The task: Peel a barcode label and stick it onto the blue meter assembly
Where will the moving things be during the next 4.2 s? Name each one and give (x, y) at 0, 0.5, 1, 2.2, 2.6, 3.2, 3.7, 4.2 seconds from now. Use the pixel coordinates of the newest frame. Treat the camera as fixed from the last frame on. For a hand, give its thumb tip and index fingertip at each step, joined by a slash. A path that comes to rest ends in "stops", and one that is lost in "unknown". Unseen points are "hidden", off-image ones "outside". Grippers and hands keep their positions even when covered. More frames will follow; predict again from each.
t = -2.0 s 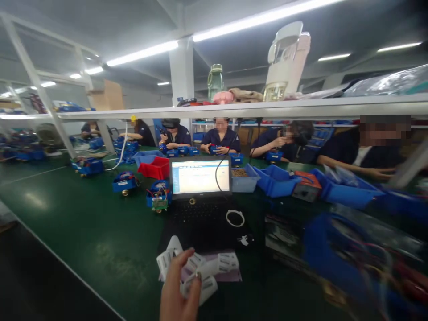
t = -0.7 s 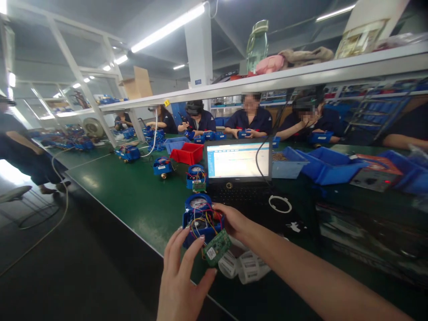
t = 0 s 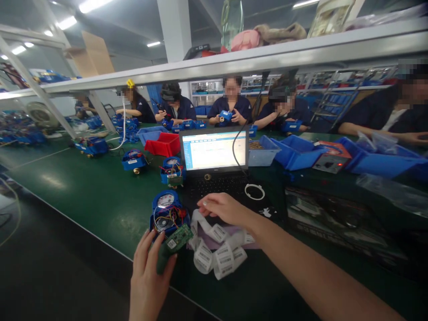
white strip of barcode labels: (218, 249) (219, 249) (224, 252) (250, 260) (248, 250) (247, 251) (262, 245) (276, 236)
left hand: (170, 251)/(164, 234) (176, 257)/(169, 239) (211, 255)/(215, 238) (234, 223)/(228, 229) unknown
right hand: (202, 205)/(199, 208) (242, 240)/(240, 245) (250, 268)/(239, 272) (261, 231)/(252, 230) (262, 250)/(244, 235) (262, 243)/(244, 230) (264, 232)/(247, 218) (287, 202)/(265, 204)

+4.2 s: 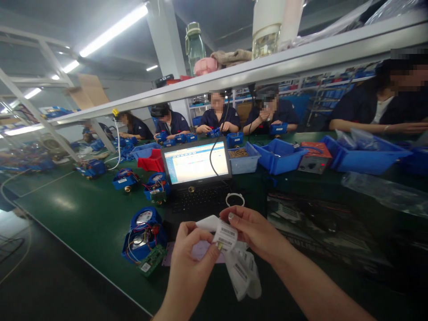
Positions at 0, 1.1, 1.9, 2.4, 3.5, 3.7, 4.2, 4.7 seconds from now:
white strip of barcode labels: (233, 251) (224, 243) (232, 251) (239, 257) (197, 266) (206, 288) (223, 273) (223, 273)
small white barcode label: hidden hidden hidden hidden hidden (166, 252) (154, 250) (152, 250)
left hand: (216, 244)/(213, 247) (215, 231)/(215, 236) unknown
right hand: (226, 218)/(222, 218) (228, 231)/(222, 227) unknown

